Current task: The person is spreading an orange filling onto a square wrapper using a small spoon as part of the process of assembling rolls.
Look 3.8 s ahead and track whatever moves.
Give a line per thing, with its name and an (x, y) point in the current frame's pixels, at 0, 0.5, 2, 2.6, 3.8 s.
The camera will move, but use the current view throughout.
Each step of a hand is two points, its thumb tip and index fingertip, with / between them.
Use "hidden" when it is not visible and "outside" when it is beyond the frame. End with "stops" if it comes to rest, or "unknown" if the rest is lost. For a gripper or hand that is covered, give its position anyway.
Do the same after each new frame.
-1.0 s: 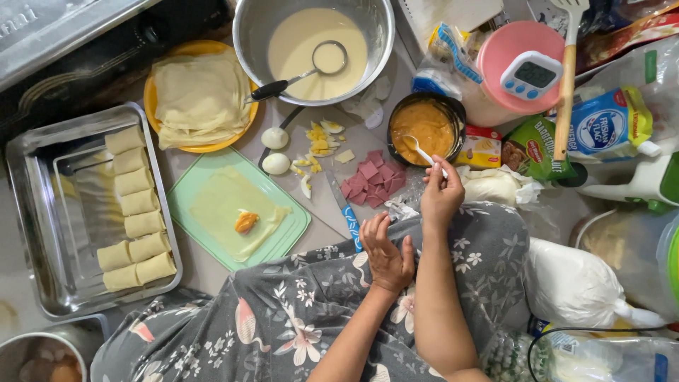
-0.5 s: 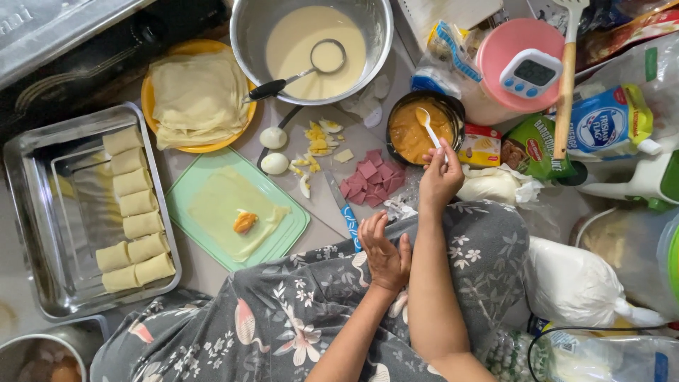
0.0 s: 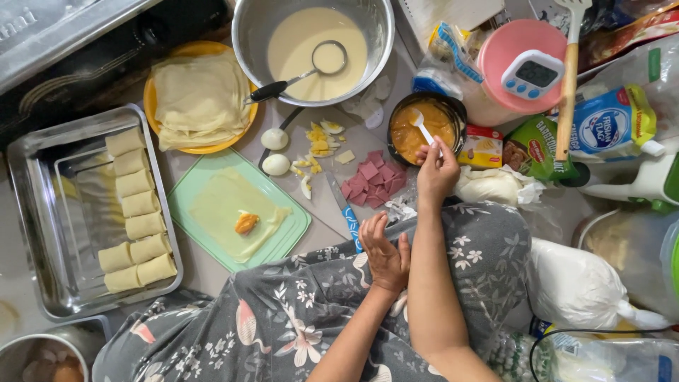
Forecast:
small white plastic spoon: (425, 133) (419, 131) (408, 151) (271, 228) (244, 237)
left hand: (404, 235)/(387, 218) (403, 236)/(387, 219) (402, 240)/(382, 222) (259, 277)/(222, 278) (243, 271)/(215, 271)
right hand: (436, 144)/(437, 135) (436, 149)/(434, 138) (432, 177)/(427, 168) (282, 240)/(276, 234) (255, 260)/(240, 257)

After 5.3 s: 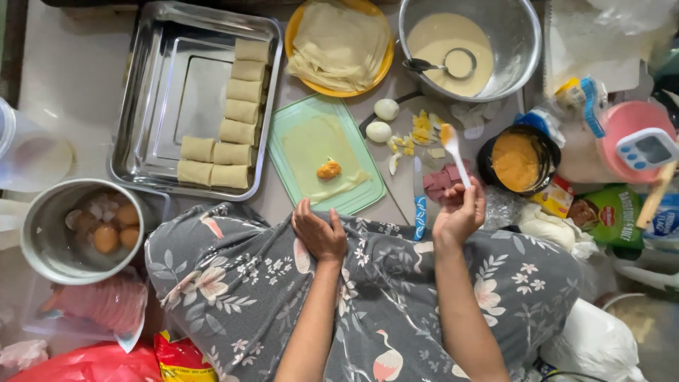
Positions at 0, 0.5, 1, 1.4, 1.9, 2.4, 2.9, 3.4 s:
small white plastic spoon: (456, 156) (496, 168) stops
thin square wrapper with orange filling: (323, 158) (323, 158) (323, 158) (319, 154) (317, 150) stops
left hand: (332, 210)/(307, 200) (334, 212)/(310, 202) (331, 211)/(321, 202) (319, 204)/(313, 194) (316, 190)/(310, 188) (306, 174)/(312, 167) (316, 180)/(307, 172) (318, 176)/(304, 164)
right hand: (472, 186)/(472, 179) (473, 182)/(514, 187) (370, 207)/(371, 197) (360, 187)/(360, 177) (353, 170)/(352, 168) (350, 158)/(346, 158) (337, 166)/(336, 146) (334, 162)/(337, 148)

